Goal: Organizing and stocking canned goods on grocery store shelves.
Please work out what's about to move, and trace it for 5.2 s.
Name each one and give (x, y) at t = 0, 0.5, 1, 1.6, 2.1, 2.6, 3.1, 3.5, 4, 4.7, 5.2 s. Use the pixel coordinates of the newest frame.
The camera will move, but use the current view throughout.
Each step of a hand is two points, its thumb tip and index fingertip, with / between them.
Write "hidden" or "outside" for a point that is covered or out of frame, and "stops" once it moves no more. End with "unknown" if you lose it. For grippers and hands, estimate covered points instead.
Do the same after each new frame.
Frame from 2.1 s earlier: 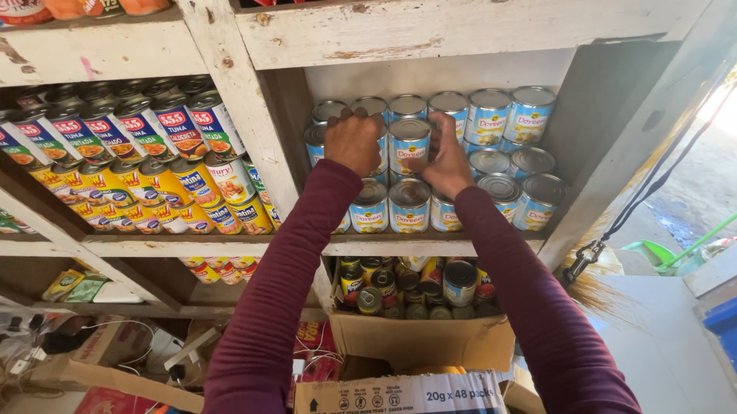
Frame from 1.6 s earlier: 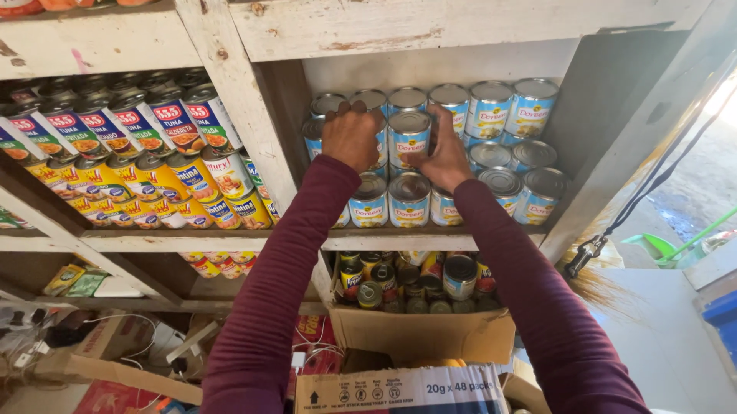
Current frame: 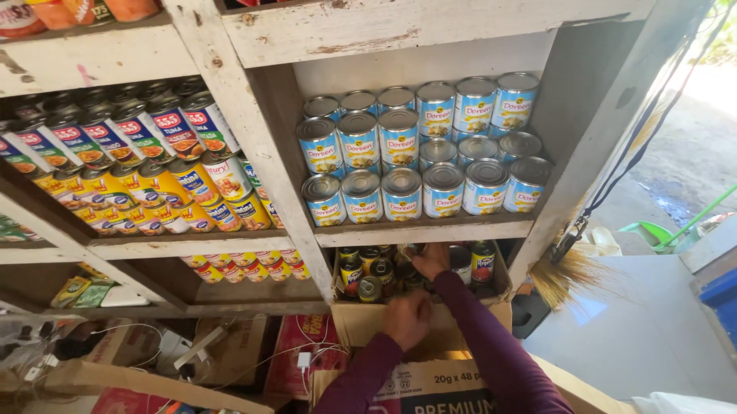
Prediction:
blue and white Doreen can: (415, 252) (419, 276) (443, 305) (435, 348) (419, 331) (423, 329) (427, 330) (415, 339) (395, 339) (397, 326) (380, 316)
left hand: (425, 304)/(426, 300) (421, 286)/(404, 258) (430, 316)/(412, 276) (402, 304)/(430, 309) (389, 300)/(406, 288) (451, 377)/(406, 294) (429, 348)/(417, 306) (421, 339)/(407, 303) (401, 338)/(398, 305) (378, 333)/(373, 305) (372, 321)/(362, 314)
right hand: (407, 250)/(418, 234) (406, 289)/(438, 252) (421, 321)/(440, 275) (465, 287)/(418, 301) (433, 309)/(413, 298) (450, 288)/(413, 290) (449, 293)/(417, 294) (448, 303)/(426, 293) (389, 367)/(413, 309) (388, 350)/(414, 304) (388, 329)/(405, 308)

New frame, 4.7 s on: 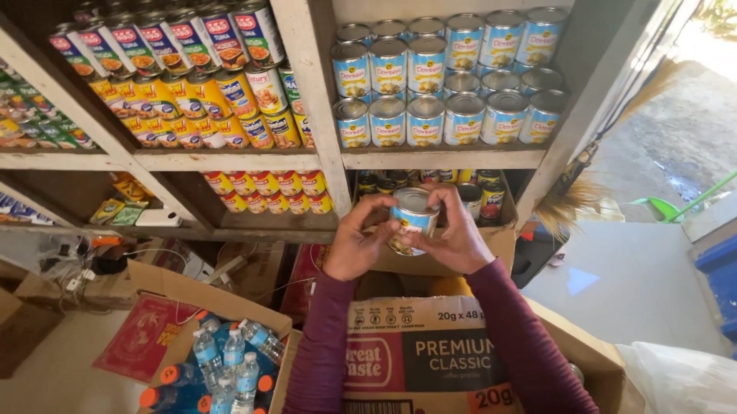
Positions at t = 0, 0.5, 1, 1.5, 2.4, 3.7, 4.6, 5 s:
blue and white Doreen can: (412, 220) (400, 208) (463, 89) (494, 52) (487, 56) (490, 54) (485, 64) (485, 64)
left hand: (395, 224)/(394, 200) (392, 213)/(383, 204) (453, 86)/(448, 73) (488, 39)/(487, 31) (481, 43)/(482, 35) (476, 53)/(477, 37) (462, 225)/(458, 219) (448, 268)/(445, 264)
right hand: (403, 239)/(430, 202) (405, 218)/(422, 200) (472, 99)/(486, 85) (501, 50)/(517, 36) (496, 55)/(509, 41) (484, 73)/(508, 29) (476, 191)/(477, 180) (462, 213)/(474, 184)

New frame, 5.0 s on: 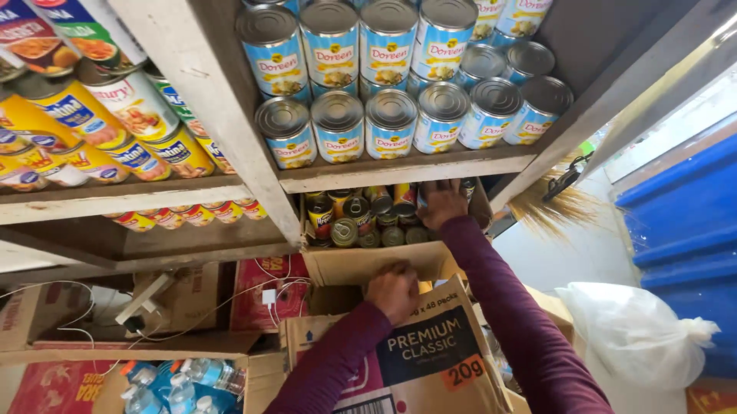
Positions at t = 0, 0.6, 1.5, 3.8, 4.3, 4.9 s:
blue and white Doreen can: (433, 198) (432, 220) (420, 207) (446, 203) stops
left hand: (417, 290)/(413, 284) (410, 257)/(402, 239) (437, 308)/(421, 276) unknown
right hand: (419, 212)/(427, 177) (425, 235)/(446, 197) (409, 211)/(431, 187) unknown

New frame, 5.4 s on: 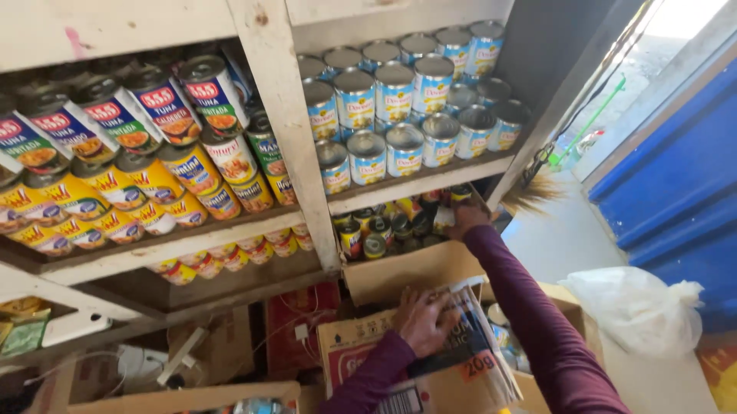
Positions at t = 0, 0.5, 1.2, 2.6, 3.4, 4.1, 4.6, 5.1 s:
blue and white Doreen can: (447, 219) (439, 215) (407, 255) (467, 77) (466, 70) (468, 68) (474, 78) (474, 78)
left hand: (458, 317)/(449, 294) (462, 308)/(452, 278) (416, 262)/(390, 229) (466, 66)/(453, 64) (460, 62)/(459, 56) (460, 62)/(461, 50) (436, 195)/(432, 177) (423, 324)/(413, 305)
right hand: (445, 228)/(454, 208) (439, 231)/(453, 205) (420, 234)/(408, 221) (486, 78)/(491, 62) (479, 73)/(482, 60) (477, 69)/(479, 60) (495, 164)/(489, 140) (505, 314)/(506, 311)

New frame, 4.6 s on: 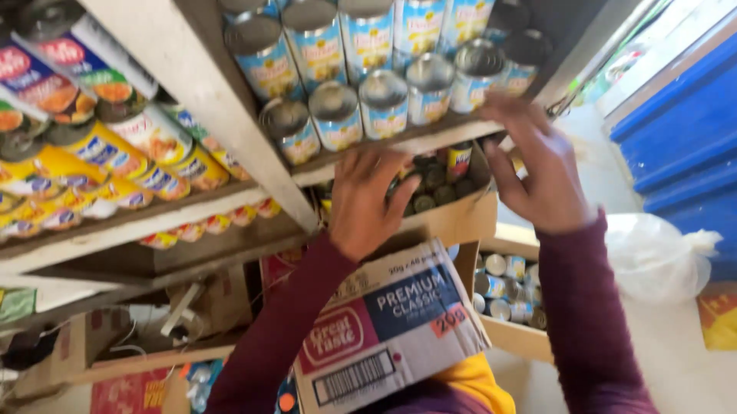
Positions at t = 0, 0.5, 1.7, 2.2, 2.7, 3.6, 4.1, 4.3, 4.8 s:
blue and white Doreen can: hidden hidden hidden hidden hidden (363, 257) (287, 325) (286, 305) (239, 333)
left hand: (413, 182)/(408, 159) (398, 312)/(389, 291) (405, 271)/(399, 246) (358, 159)/(348, 147) (372, 148)/(359, 136) (355, 250)/(338, 239) (214, 283)/(254, 296) (222, 297)/(261, 282) (210, 365)/(182, 324)
right hand: (492, 147)/(486, 114) (496, 281)/(497, 276) (463, 294)/(486, 284) (481, 305)/(504, 293) (509, 304)/(518, 295) (361, 233)/(353, 209) (280, 311)/(278, 295) (294, 262)/(280, 269) (258, 274)/(238, 286)

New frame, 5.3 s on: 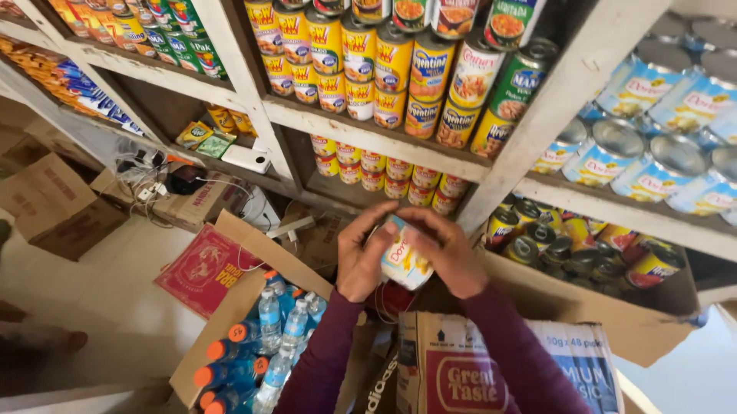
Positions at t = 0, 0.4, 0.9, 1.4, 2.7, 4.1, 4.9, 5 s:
blue and white Doreen can: (404, 254) (402, 215) (464, 170) (528, 168) (434, 199) outside outside outside
left hand: (388, 224)/(395, 210) (432, 217)/(396, 181) (463, 200)/(452, 157) (513, 200)/(504, 170) (396, 180)/(420, 172) (601, 224)/(611, 196) (591, 241)/(604, 216) (594, 244)/(605, 219)
right hand: (429, 221)/(409, 212) (411, 244)/(417, 195) (474, 199)/(503, 175) (535, 209)/(566, 187) (449, 200)/(438, 166) outside outside outside

